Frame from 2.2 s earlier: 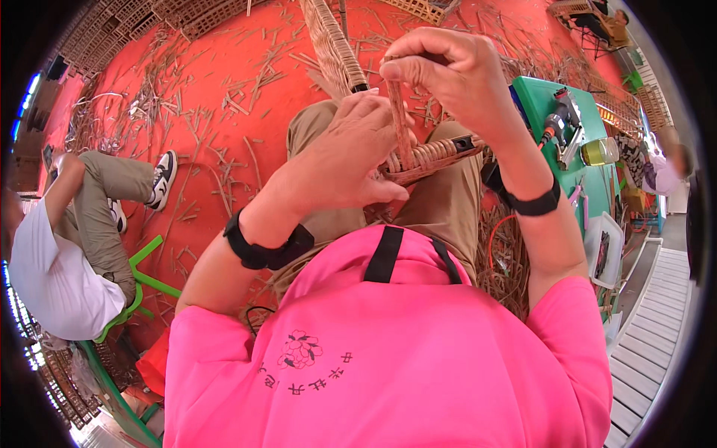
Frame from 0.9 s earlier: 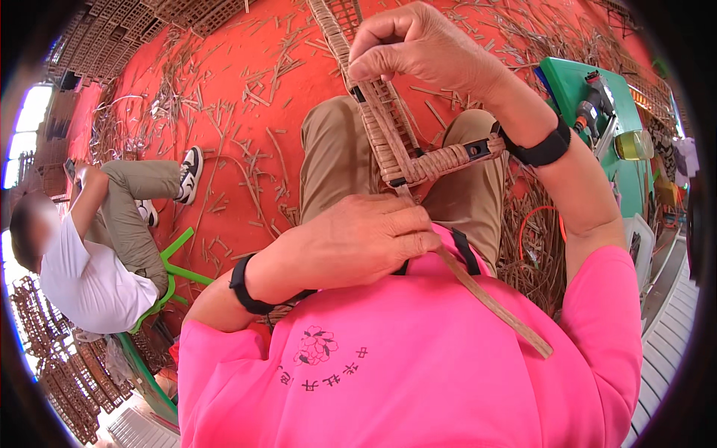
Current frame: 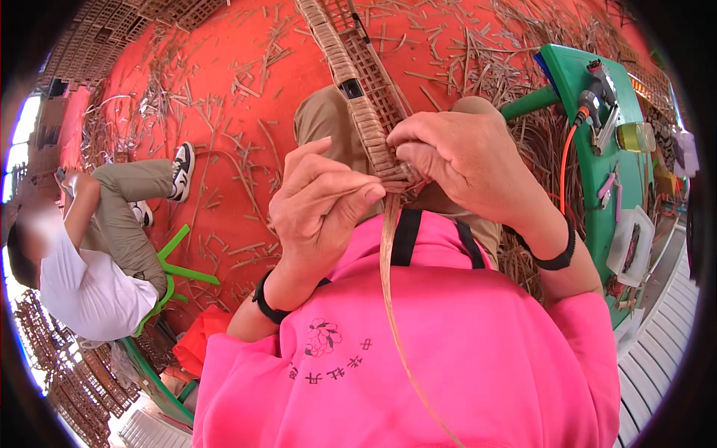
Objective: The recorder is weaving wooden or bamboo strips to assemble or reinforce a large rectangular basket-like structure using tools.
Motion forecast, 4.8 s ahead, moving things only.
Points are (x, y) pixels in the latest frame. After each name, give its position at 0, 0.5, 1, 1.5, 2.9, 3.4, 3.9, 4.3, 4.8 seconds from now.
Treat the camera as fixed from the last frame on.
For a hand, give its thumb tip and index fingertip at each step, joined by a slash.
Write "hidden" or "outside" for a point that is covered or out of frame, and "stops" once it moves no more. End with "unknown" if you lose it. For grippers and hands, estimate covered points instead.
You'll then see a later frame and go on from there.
woven rectangular basket frame: (364, 84) (351, 85) (363, 32) (376, 29) (321, 80) (322, 80) (335, 76) (330, 32) outside
long flat brown weaving strip: (389, 297) (396, 304) (364, 278) (363, 270) (462, 294) (465, 292) (438, 297) (414, 262) (402, 211)
gray pneumatic staple gun: (597, 99) (597, 99) (597, 99) (602, 86) (575, 228) (538, 241) (499, 255) (469, 243) (455, 212)
left hand: (381, 184)/(374, 179) (382, 159)/(374, 156) (396, 183)/(385, 169) (388, 179)/(383, 166) (407, 158)/(399, 153) (411, 159)/(398, 155) (403, 154)/(388, 156) (392, 156)/(374, 156) (399, 148)/(399, 135)
right hand: (404, 142)/(400, 140) (411, 181)/(417, 156) (399, 187)/(409, 165) (589, 77)/(611, 87) (537, 297)/(555, 245) (495, 293)/(502, 277) (463, 299)/(459, 267) (446, 310)/(457, 272) (451, 254)/(460, 229)

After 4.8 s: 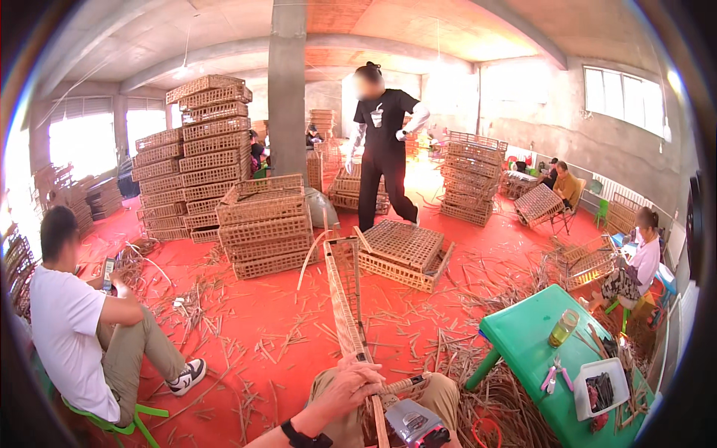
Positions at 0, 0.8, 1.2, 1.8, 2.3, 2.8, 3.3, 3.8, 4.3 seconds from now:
woven rectangular basket frame: (347, 308) (370, 319) (379, 328) (386, 336) (385, 335) (383, 337) (377, 338) stops
long flat brown weaving strip: (380, 423) (422, 437) (395, 440) (394, 437) (391, 438) (370, 444) (378, 441) stops
gray pneumatic staple gun: (414, 426) (433, 411) (419, 420) (430, 422) (433, 421) (438, 416) (430, 418) (429, 424) (423, 424)
left hand: (380, 389)/(380, 384) (396, 366)/(395, 365) (396, 365)/(394, 365) (399, 363)/(390, 357) (392, 374)/(390, 367) (390, 375)/(393, 366) (391, 376)/(397, 366) stops
right hand: outside/(418, 433) outside/(425, 432) outside/(418, 420) outside/(435, 415) outside/(434, 419) outside/(440, 413) (417, 447)/(432, 413) (417, 447)/(429, 420) outside/(425, 414)

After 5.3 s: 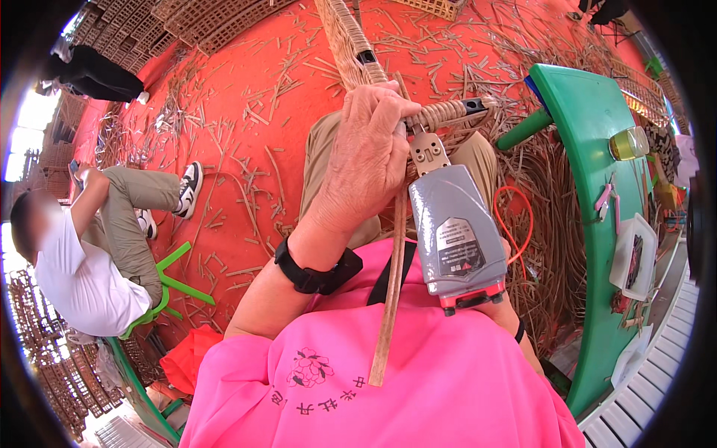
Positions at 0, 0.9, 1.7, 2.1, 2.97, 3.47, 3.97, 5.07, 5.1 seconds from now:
woven rectangular basket frame: (358, 58) (358, 55) (356, 55) (356, 55) (353, 59) (344, 56) (384, 44) (351, 13) (353, 10)
long flat brown weaving strip: (397, 263) (401, 265) (391, 262) (393, 264) (393, 264) (389, 259) (433, 248) (415, 180) (413, 187)
gray pneumatic staple gun: (454, 230) (452, 228) (458, 225) (460, 226) (461, 220) (478, 207) (590, 171) (595, 103) (595, 103)
left hand: (396, 127)/(416, 109) (397, 126)/(412, 109) (392, 131)/(410, 105) (394, 131)/(411, 107) (395, 131)/(414, 111) (389, 123)/(407, 106) (407, 126)/(403, 75) (421, 132)/(423, 83) (419, 137)/(422, 95)
right hand: (433, 261)/(451, 209) (432, 270)/(451, 208) (429, 278)/(457, 208) (430, 274)/(454, 213) (428, 272)/(447, 227) (448, 249)/(454, 233) (558, 183)/(576, 174) (605, 150)/(611, 141) (610, 163)/(613, 153)

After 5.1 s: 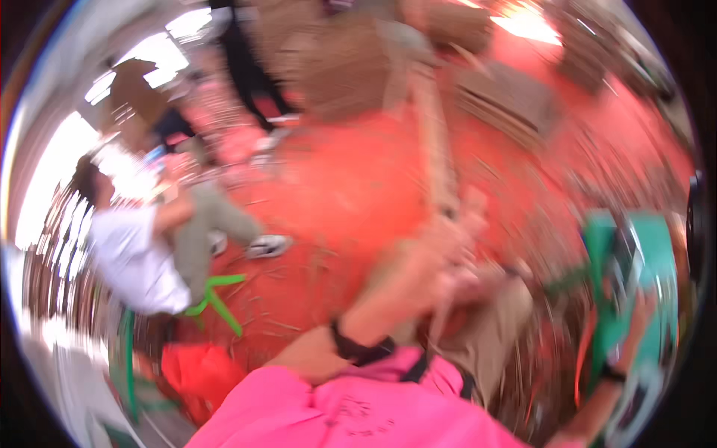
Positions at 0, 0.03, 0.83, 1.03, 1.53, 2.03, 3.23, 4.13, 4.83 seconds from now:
woven rectangular basket frame: (439, 168) (442, 166) (454, 208) (454, 208) (454, 208) (454, 208) (432, 195) stops
long flat brown weaving strip: (440, 314) (438, 318) (446, 341) (446, 341) (446, 341) (446, 341) (443, 337) (443, 338) (453, 335)
pink-handled shears: (622, 345) (622, 345) (622, 345) (650, 321) (566, 263) (559, 288) (496, 265) (506, 268) (495, 268)
left hand: (462, 276)/(475, 240) (460, 280)/(472, 248) (436, 257)/(428, 206) (430, 247)/(416, 193) (476, 290)/(494, 269) (430, 233)/(425, 208) (456, 244)/(456, 251) (450, 238)/(452, 242) (454, 244)/(454, 247)
right hand: (638, 294)/(645, 284) (639, 308)/(644, 297) (640, 342)/(641, 340) (658, 342)/(666, 329) (548, 327)/(569, 261) (538, 343)/(527, 258) (510, 266)/(507, 243) (515, 279)/(524, 258) (514, 270)/(518, 258)

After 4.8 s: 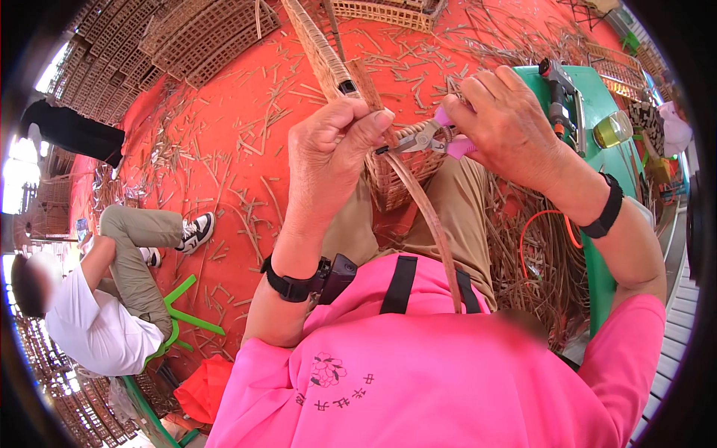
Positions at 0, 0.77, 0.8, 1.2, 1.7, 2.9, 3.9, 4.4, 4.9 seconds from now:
woven rectangular basket frame: (336, 78) (367, 64) (363, 69) (336, 74) (368, 60) (368, 71) (371, 69) (353, 79) (311, 102)
long flat brown weaving strip: (434, 222) (419, 235) (417, 230) (324, 40) (300, 45) hidden (308, 54) (325, 57) (402, 55)
pink-handled shears: (440, 134) (596, 154) (600, 160) (602, 175) (595, 171) (595, 178) (591, 171) (618, 154) (492, 197)
left hand: (383, 116)/(385, 121) (375, 161)/(378, 142) (377, 157)/(380, 142) (377, 129)/(376, 125) (357, 123)/(354, 126) (361, 131)/(363, 133) (346, 122)/(349, 120) (363, 116)/(365, 119) (398, 227)/(398, 178)
right hand: (465, 128)/(466, 112) (583, 150)/(592, 148) (588, 155)/(596, 154) (590, 172)/(605, 182) (586, 166)/(604, 176) (595, 178)/(601, 179) (599, 175)/(603, 179) (623, 172)/(626, 172) (513, 240)/(514, 207)

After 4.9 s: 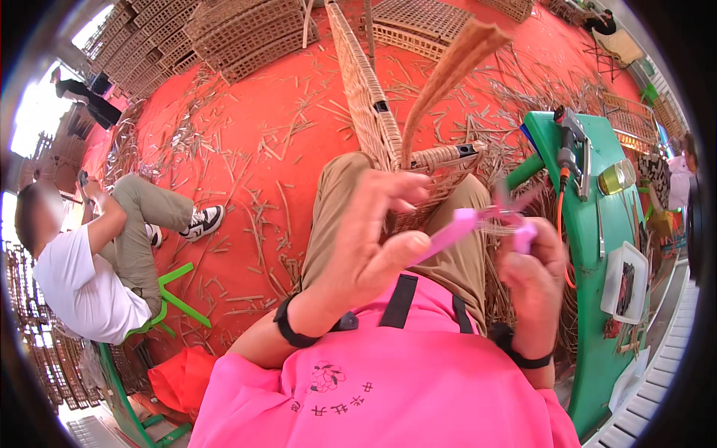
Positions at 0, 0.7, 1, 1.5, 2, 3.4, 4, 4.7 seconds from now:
woven rectangular basket frame: (372, 112) (372, 112) (350, 96) (338, 104) (326, 103) (323, 110) stops
long flat brown weaving strip: (437, 84) (437, 84) (383, 87) (380, 92) (376, 88) (387, 92) (387, 94) (393, 92)
pink-handled shears: (495, 220) (467, 211) (457, 194) (458, 182) (451, 172) (447, 172) (456, 170) (449, 170)
left hand: (413, 225)/(418, 187) (400, 150)/(389, 140) (411, 130)/(406, 132) (406, 123)/(407, 131) (402, 119)/(406, 131) (408, 114)/(410, 127) stops
right hand: (511, 257)/(514, 229) (467, 240)/(443, 214) (458, 202)/(466, 222) (457, 188)/(474, 219) (449, 184)/(484, 207) (446, 183)/(465, 203) (451, 181)/(455, 200) (446, 202)/(468, 205)

